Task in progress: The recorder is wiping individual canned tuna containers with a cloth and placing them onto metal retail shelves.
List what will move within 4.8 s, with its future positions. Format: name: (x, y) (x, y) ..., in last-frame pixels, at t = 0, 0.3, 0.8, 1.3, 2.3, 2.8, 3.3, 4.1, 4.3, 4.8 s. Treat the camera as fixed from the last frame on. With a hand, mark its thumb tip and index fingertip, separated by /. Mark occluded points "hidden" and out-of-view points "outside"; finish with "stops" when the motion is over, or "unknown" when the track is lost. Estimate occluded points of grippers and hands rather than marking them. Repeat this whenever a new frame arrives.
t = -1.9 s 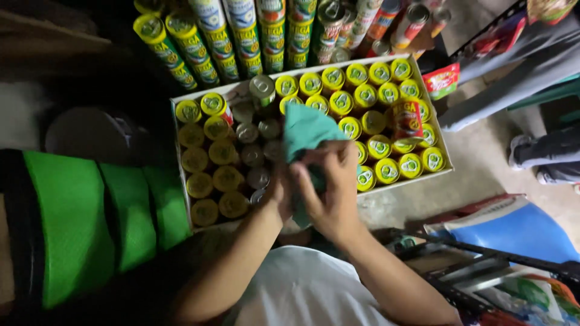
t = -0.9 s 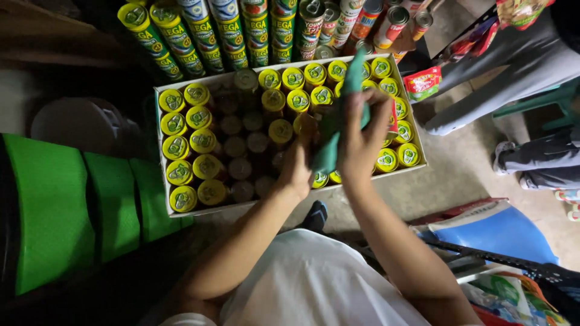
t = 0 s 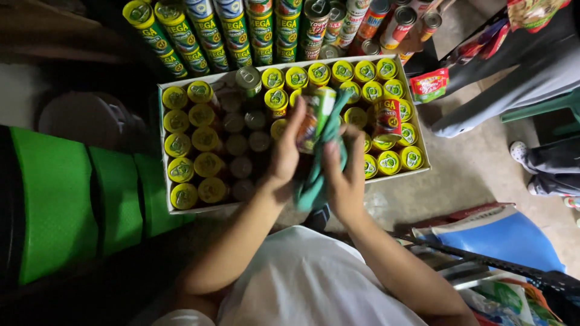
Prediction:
green cloth: (326, 154) (328, 157) (343, 135) (365, 143) (345, 154) (330, 155) (324, 151) (361, 101) (366, 89) (366, 89)
Fresca tuna can with silver lid: (315, 120) (304, 101) (308, 110) (320, 122) (323, 135) (308, 137) (308, 134) (302, 118) (323, 124) (349, 104)
left hand: (298, 103)/(328, 121) (297, 99)/(310, 104) (306, 117)/(322, 110) (325, 144)/(321, 99) (302, 149)/(326, 111) (303, 141)/(315, 109) (290, 146)/(306, 113) (307, 132)/(285, 101) (316, 131)/(306, 100) (341, 101)/(336, 79)
right hand: (333, 145)/(339, 135) (328, 144)/(333, 134) (336, 144)/(342, 123) (366, 128)/(366, 121) (336, 150)/(338, 136) (323, 150)/(326, 136) (320, 147)/(323, 137) (386, 108)/(402, 89) (356, 136)/(355, 117) (372, 126)/(373, 99)

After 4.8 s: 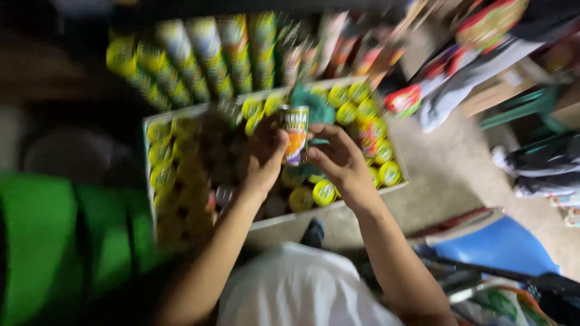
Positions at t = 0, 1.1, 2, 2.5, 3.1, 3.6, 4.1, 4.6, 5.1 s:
green cloth: (313, 110) (313, 110) (313, 110) (313, 110) (312, 127) (311, 126) (314, 137) (289, 147) (260, 169)
Fresca tuna can with silver lid: (294, 135) outside outside hidden hidden hidden hidden hidden hidden
Fresca tuna can with gold lid: (217, 116) (217, 116) (217, 116) (217, 116) (217, 116) (217, 116) (214, 128) (241, 176) (239, 170)
left hand: (285, 133)/(285, 114) outside outside (302, 113)/(306, 103) (263, 196)/(248, 162) (234, 159)/(221, 136) (222, 135)/(205, 114) (226, 165)/(249, 154) (233, 170)/(247, 151)
right hand: (313, 153)/(314, 130) outside outside (361, 127)/(368, 107) (286, 168)/(298, 131) (286, 163)/(296, 132) (292, 161)/(307, 136) (282, 167)/(288, 143) (251, 207)/(246, 175)

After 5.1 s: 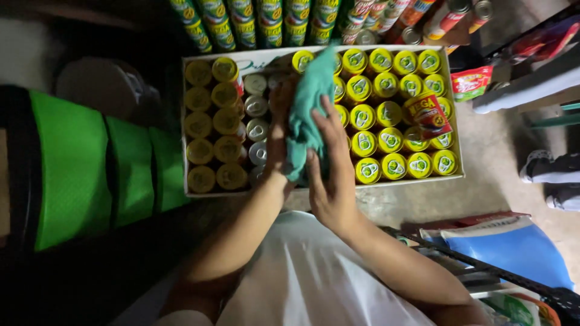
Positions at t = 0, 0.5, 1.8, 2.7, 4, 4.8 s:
green cloth: (311, 113) (318, 127) (317, 159) (339, 153) (340, 172) (315, 157)
Fresca tuna can with gold lid: (300, 107) (300, 99) (280, 98) (307, 109) (315, 144) (301, 134)
left hand: (285, 107)/(302, 89) (296, 98)/(298, 84) (248, 87)/(287, 88) (301, 114)/(308, 96) (311, 143)/(332, 114) (307, 138)/(316, 102)
right hand: (310, 151)/(315, 113) (322, 148)/(337, 109) (321, 170)/(324, 139) (347, 163)/(348, 133) (346, 155)/(337, 146) (329, 173)/(316, 134)

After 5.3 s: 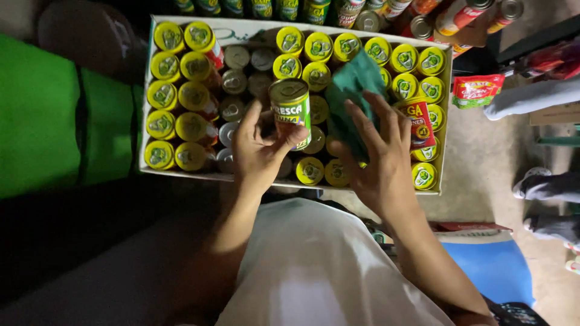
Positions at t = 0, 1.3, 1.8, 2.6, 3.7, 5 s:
green cloth: (355, 95) (429, 68) stops
Fresca tuna can with gold lid: (291, 113) outside outside stops
left hand: (305, 131)/(284, 100) (402, 121)/(403, 104) (495, 51)/(490, 37) outside outside outside
right hand: (335, 145)/(349, 102) outside outside outside outside outside

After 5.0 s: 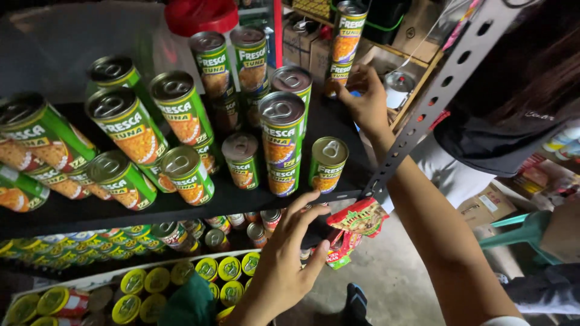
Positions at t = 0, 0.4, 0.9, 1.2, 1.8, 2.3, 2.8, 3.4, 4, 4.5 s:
stack of two Fresca tuna cans: (345, 47) (394, 39) stops
stack of two Fresca tuna cans: (295, 87) (295, 87) (295, 87) (295, 87) (327, 92) (330, 89) (336, 79) (365, 62) stops
left hand: (327, 245)/(324, 208) (336, 237)/(332, 202) (308, 191)/(304, 168) (330, 93)/(310, 55) (334, 70)/(341, 45) (331, 68)/(338, 44) (338, 35)/(334, 32) (323, 49)/(334, 46) (329, 42)/(326, 42) (344, 54)/(342, 49)
right hand: (337, 83)/(351, 72) (343, 88)/(350, 79) (362, 80)/(369, 74) (326, 127)/(306, 108) (333, 125)/(321, 103) (336, 123)/(321, 97) (328, 123)/(334, 89) (352, 102)/(364, 74) (355, 98)/(363, 72) (356, 98)/(365, 72)

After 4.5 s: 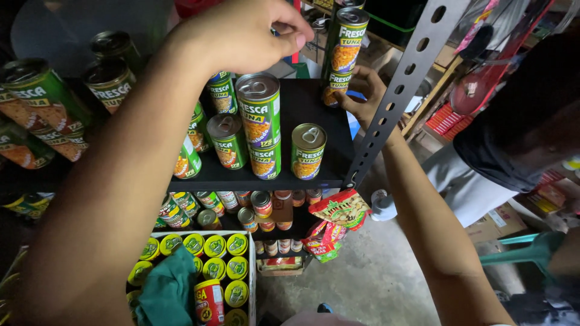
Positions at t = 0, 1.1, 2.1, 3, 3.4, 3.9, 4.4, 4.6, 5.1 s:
Fresca tuna can with silver lid: (259, 110) (262, 121) (292, 80) (300, 79) (339, 69) (345, 56) stops
Fresca tuna can with gold lid: (308, 151) (308, 151) (308, 151) (308, 151) (308, 151) (308, 151) (304, 149) (303, 150) (333, 123)
green Fresca tuna can: (265, 161) (265, 161) (284, 120) (297, 111) (326, 117) (331, 107) (332, 108) (331, 101) (331, 101)
left hand: (304, 43)/(308, 38) (249, 151)/(299, 79) (282, 107)/(306, 34) (293, 111)/(326, 20) (321, 144)/(288, 53) (308, 169)/(302, 104) (308, 170)/(304, 107) (302, 179)/(297, 110) (330, 147)/(321, 111)
right hand: (338, 93)/(350, 68) (338, 110)/(324, 107) (309, 131)/(299, 94) (307, 139)/(301, 106) (335, 136)/(331, 103) (340, 121)/(341, 97) (341, 120)/(344, 95) (345, 121)/(353, 96) (362, 138)/(359, 126)

